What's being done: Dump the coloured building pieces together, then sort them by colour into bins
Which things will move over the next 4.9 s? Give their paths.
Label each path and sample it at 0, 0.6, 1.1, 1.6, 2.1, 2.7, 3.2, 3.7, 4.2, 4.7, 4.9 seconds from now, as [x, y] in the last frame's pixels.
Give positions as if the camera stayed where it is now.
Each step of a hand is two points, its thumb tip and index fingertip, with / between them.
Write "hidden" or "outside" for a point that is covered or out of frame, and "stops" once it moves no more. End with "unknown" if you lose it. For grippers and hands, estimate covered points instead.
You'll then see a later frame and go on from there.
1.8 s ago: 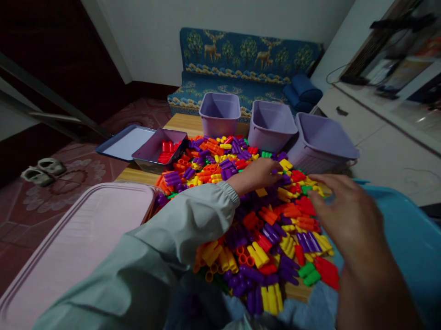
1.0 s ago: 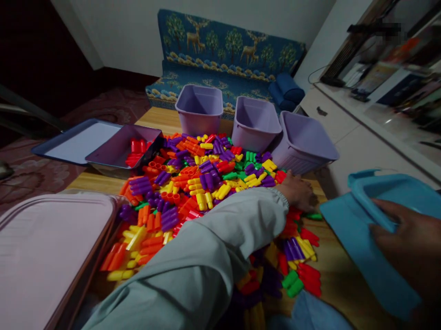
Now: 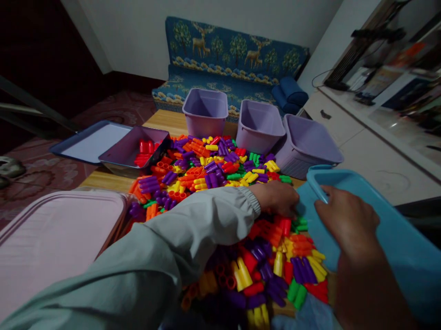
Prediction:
blue plastic bin: [382, 238] [366, 226] [378, 236] stops
pile of mixed coloured building pieces: [231, 220] [228, 224] [228, 232] [226, 225] stops
bunch of green building pieces: hidden hidden hidden hidden hidden hidden hidden [236, 176] [236, 179] [235, 179] [272, 175]
left hand: [294, 218]/[290, 209] [285, 224]/[286, 217] [233, 188]/[238, 176] [227, 189]/[227, 171] [216, 177]/[218, 165] [217, 178]/[219, 167] [216, 173]/[216, 158] [193, 179]/[196, 177] [214, 178]/[213, 160] [217, 182]/[222, 165] [216, 181]/[219, 166]
right hand: [322, 198]/[320, 192] [297, 191]/[300, 189] [290, 178]/[292, 165] [234, 199]/[234, 180] [252, 185]/[253, 170] [246, 187]/[249, 172] [253, 185]/[254, 168] [244, 180]/[236, 172] [240, 182]/[237, 179] [238, 182]/[236, 179] [270, 184]/[271, 181]

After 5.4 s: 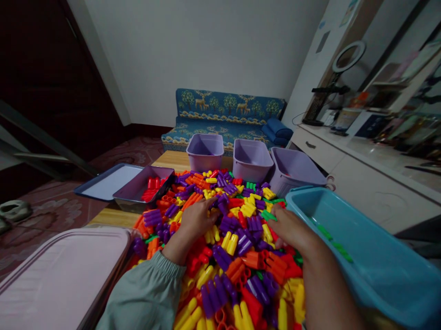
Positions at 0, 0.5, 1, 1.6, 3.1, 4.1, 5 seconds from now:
bunch of green building pieces: [269, 216] [259, 215] [246, 192] [244, 195] [311, 193] hidden hidden
red building piece: hidden hidden [238, 208] [225, 196] [229, 209] [229, 209] hidden
left hand: [217, 212]/[217, 197] [216, 212]/[217, 198] [231, 211]/[232, 198] [222, 201]/[217, 210] [218, 216]/[222, 202] [214, 217]/[224, 208] [216, 203]/[220, 198]
right hand: [271, 222]/[267, 216] [264, 218]/[261, 211] [246, 195]/[244, 196] [246, 198]/[247, 193] [322, 187]/[305, 186] [237, 217]/[227, 201] [237, 210]/[235, 202]

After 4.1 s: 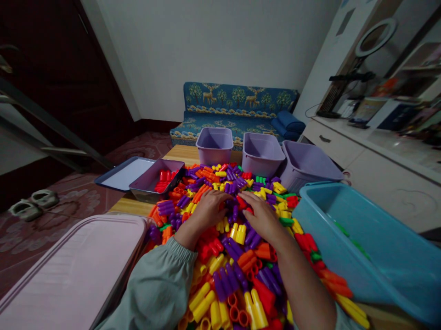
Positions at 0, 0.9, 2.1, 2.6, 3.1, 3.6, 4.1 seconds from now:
bunch of purple building pieces: hidden [252, 203] [251, 202] [238, 196] [232, 194] [229, 195] [214, 182]
left hand: [225, 209]/[234, 201] [226, 196]/[230, 191] [207, 190]/[212, 184] [235, 193]/[240, 194] [235, 193]/[235, 197] [227, 186]/[226, 190] [211, 174]/[215, 178]
right hand: [247, 210]/[237, 194] [248, 203]/[245, 195] [247, 204]/[248, 193] [239, 200]/[243, 192] [236, 205]/[237, 193] [237, 204]/[236, 198] [236, 208]/[235, 201]

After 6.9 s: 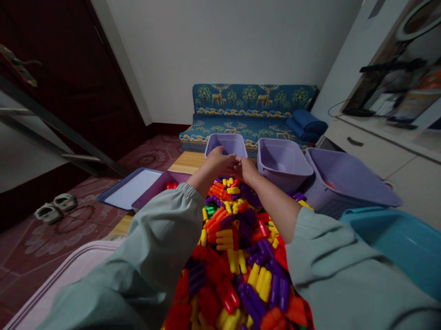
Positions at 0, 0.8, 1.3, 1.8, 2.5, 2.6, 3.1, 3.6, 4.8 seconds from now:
bunch of red building pieces: hidden hidden [265, 227] [267, 229] [267, 214] [267, 214] [276, 221] [271, 226] [259, 218]
left hand: [237, 155]/[228, 149] [241, 213]/[245, 203] [240, 218]/[244, 204] [234, 222]/[247, 221] [265, 225]/[263, 204] [261, 223]/[261, 207] [254, 221]/[259, 213] [271, 234]/[267, 218] [254, 231]/[260, 205]

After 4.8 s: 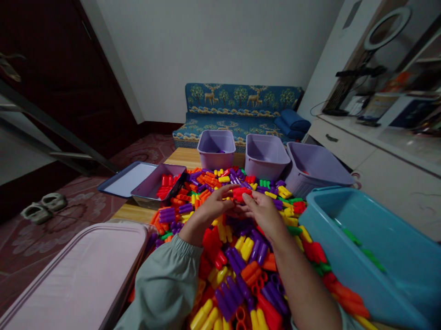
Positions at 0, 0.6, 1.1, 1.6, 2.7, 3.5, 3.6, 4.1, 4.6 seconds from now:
bunch of red building pieces: [240, 193] [229, 190] [168, 182] hidden [163, 192] stops
bunch of orange building pieces: hidden hidden hidden hidden [215, 196] [253, 188] [242, 197] [240, 198] [282, 180]
left hand: [238, 206]/[244, 187] [236, 193]/[233, 188] [168, 176]/[163, 178] [197, 178]/[195, 169] [215, 202]/[220, 198] [237, 206]/[239, 185] [240, 204]/[238, 187] [243, 196]/[235, 199] [233, 203]/[236, 198]
right hand: [239, 195]/[235, 194] [243, 195]/[241, 189] [243, 194]/[243, 190] [244, 194]/[243, 190] [240, 198]/[239, 195] [249, 192]/[249, 190] [241, 201]/[242, 195] [236, 202]/[238, 197] [288, 173]/[282, 176]

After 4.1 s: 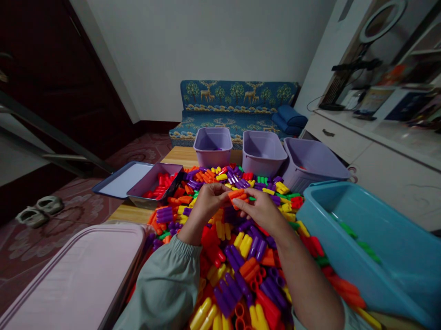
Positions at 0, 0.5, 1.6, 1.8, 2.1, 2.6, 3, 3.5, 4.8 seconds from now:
bunch of orange building pieces: [238, 195] [279, 176] hidden hidden hidden hidden hidden hidden hidden
left hand: [240, 193]/[232, 196] [231, 201]/[234, 195] [228, 201]/[232, 195] [233, 203]/[233, 194] [234, 213]/[240, 195] [232, 198]/[234, 198] [233, 194]/[240, 187] [243, 201]/[246, 187] [233, 180]/[240, 181]
right hand: [233, 200]/[235, 194] [285, 168]/[279, 172] [250, 186]/[248, 178] [247, 193]/[236, 178] [245, 195]/[240, 187] [246, 195]/[249, 204] [250, 201]/[247, 189] [248, 204]/[248, 186] [248, 192]/[250, 187]

